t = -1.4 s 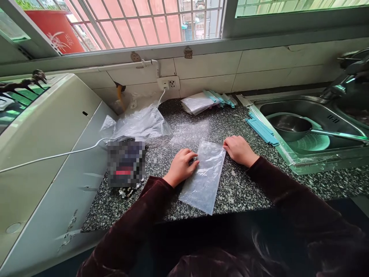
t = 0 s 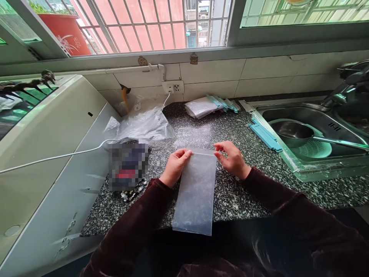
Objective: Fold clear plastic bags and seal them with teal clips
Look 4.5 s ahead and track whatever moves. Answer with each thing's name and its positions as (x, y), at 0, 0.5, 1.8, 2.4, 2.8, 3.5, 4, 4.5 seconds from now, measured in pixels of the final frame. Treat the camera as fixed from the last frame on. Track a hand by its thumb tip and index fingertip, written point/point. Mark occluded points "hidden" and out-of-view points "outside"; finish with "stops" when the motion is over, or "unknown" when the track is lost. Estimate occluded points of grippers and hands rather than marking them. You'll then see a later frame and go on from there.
folded clear plastic bag: (195, 191) (198, 190) (197, 198) (205, 172) (202, 192) (196, 175) (189, 165) (184, 161)
left hand: (194, 152)/(191, 156) (193, 151)/(192, 156) (201, 160)/(198, 165) (205, 170)/(192, 176) (205, 170)/(196, 177) (188, 150)/(191, 152) (174, 144)/(180, 144) (168, 142)/(174, 142)
right hand: (214, 152)/(213, 151) (208, 153)/(212, 158) (206, 160)/(209, 164) (219, 143)/(221, 146) (208, 155)/(211, 157) (204, 160)/(208, 165) (202, 171)/(208, 176) (207, 183)/(219, 184)

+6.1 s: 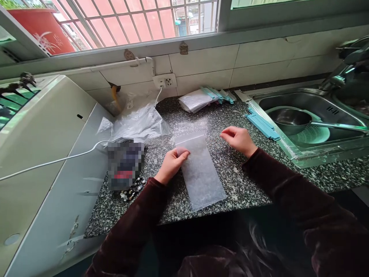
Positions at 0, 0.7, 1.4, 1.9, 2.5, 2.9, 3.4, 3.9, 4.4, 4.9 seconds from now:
folded clear plastic bag: (199, 170) (198, 171) (197, 174) (195, 176) (186, 171) (186, 178) (186, 179) (188, 181) (188, 179) (192, 179)
teal sealing clip: hidden hidden (244, 119) (245, 119) (209, 130) (189, 146) (190, 149) (191, 151) (196, 149) (195, 150)
bunch of teal clips: (263, 125) (252, 120) (237, 125) (233, 126) stops
left hand: (191, 153)/(189, 155) (191, 152)/(188, 155) (191, 153)/(189, 157) (189, 154)/(190, 154) (180, 148)/(183, 148) (184, 152)/(185, 155) (186, 150)/(187, 154) (188, 150)/(189, 156) (187, 156)/(190, 151) (178, 143)/(188, 148)
right hand: (221, 134)/(221, 135) (251, 125)/(256, 124) (247, 120)/(249, 122) (249, 123)/(252, 124) (219, 135)/(221, 135) (206, 149)/(207, 148) (206, 151)/(206, 150) (199, 155)/(200, 150) (204, 151)/(202, 149) (204, 152)/(201, 150)

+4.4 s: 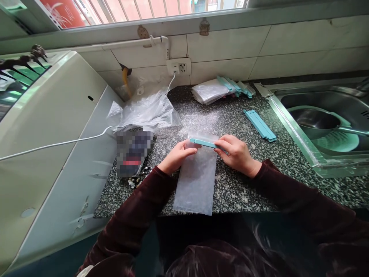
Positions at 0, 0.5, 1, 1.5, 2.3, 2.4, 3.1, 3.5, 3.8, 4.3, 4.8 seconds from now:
folded clear plastic bag: (197, 174) (201, 175) (201, 177) (201, 177) (201, 175) (202, 175) (198, 169) (194, 167) (192, 164) (193, 168) (192, 168)
teal sealing clip: (208, 144) (207, 145) (209, 147) (209, 146) (211, 142) (213, 140) (230, 135) (225, 131) (223, 130) (225, 139) (222, 142)
left hand: (198, 150)/(201, 145) (190, 136)/(199, 142) (191, 137)/(201, 143) (193, 137)/(199, 144) (192, 136)/(198, 145) (191, 136)/(198, 145) (184, 132)/(189, 139) (179, 131)/(183, 134) (178, 130)/(182, 134) (181, 133)/(185, 137) (182, 133)/(185, 137)
right hand: (216, 147)/(214, 145) (216, 148)/(212, 146) (215, 148)/(210, 146) (215, 148)/(211, 144) (219, 144)/(215, 140) (221, 142)/(218, 139) (243, 131)/(240, 127) (245, 125)/(245, 123) (242, 126)/(242, 125) (223, 142)/(224, 135) (220, 146)/(222, 143)

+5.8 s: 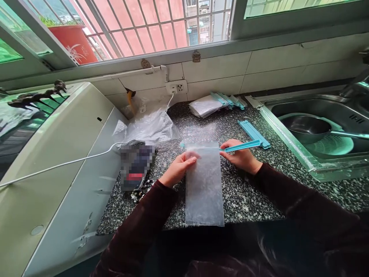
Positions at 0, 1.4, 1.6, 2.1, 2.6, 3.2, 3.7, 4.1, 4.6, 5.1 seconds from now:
folded clear plastic bag: (204, 183) (196, 179) (196, 179) (197, 178) (197, 179) (199, 178) stops
teal sealing clip: (223, 150) (216, 151) (215, 152) (213, 150) (203, 150) (199, 150) stops
left hand: (197, 158)/(198, 158) (191, 152)/(187, 154) (192, 152)/(188, 154) (192, 152)/(189, 153) (193, 152)/(190, 152) (194, 152)/(192, 155) (194, 153)/(192, 154) (194, 154)/(193, 155) (194, 154)/(191, 159) (194, 156)/(194, 155)

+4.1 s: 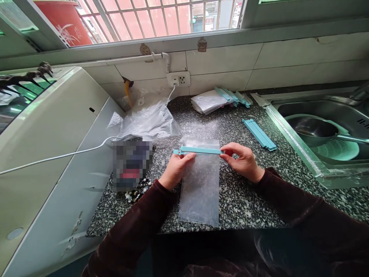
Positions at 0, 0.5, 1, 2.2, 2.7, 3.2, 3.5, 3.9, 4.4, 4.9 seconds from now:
folded clear plastic bag: (200, 181) (200, 183) (201, 183) (204, 189) (204, 189) (205, 188) (204, 184) (207, 173) (206, 191) (208, 170)
teal sealing clip: (198, 151) (198, 151) (198, 151) (205, 158) (205, 158) (205, 157) (209, 155) (214, 146) (209, 159) (201, 146)
left hand: (196, 154)/(194, 155) (196, 154)/(192, 158) (196, 156)/(196, 155) (203, 160)/(197, 160) (200, 158)/(196, 158) (200, 157)/(197, 159) (201, 158)/(197, 160) (201, 162)/(194, 169) (203, 162)/(197, 161) (193, 151)/(189, 154)
right hand: (221, 154)/(220, 152) (220, 154)/(219, 152) (220, 154)/(219, 153) (213, 163)/(212, 155) (214, 161)/(214, 157) (214, 160)/(214, 157) (216, 157)/(216, 152) (221, 150)/(221, 145) (215, 161)/(214, 154) (216, 153)/(218, 157)

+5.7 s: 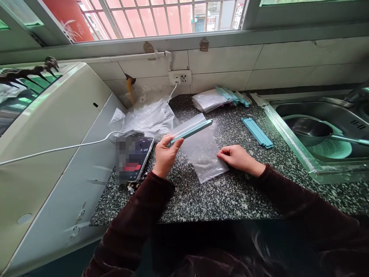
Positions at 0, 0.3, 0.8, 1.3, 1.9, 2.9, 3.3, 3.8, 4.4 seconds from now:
folded clear plastic bag: (200, 148) (197, 147) (208, 170) (207, 147) (209, 95) stops
teal sealing clip: (191, 132) (188, 130) (202, 145) (209, 124) (227, 86) (228, 93) stops
large crinkled clear plastic bag: (150, 118) (150, 118) (150, 118) (150, 118) (150, 118) (156, 119) (152, 110) (209, 126) (228, 179)
left hand: (183, 138)/(180, 138) (180, 137)/(178, 137) (194, 148)/(193, 148) (204, 142)/(201, 145) (194, 95)/(191, 88) (153, 117)/(152, 117) (155, 110)/(156, 113) (208, 153)/(206, 156) (206, 204)/(209, 205)
right hand: (218, 155)/(220, 160) (219, 161)/(222, 164) (224, 144)/(221, 138) (228, 128)/(228, 127) (232, 93)/(234, 96) (179, 102)/(181, 103) (164, 100)/(159, 90) (238, 142)/(236, 142) (272, 163)/(267, 160)

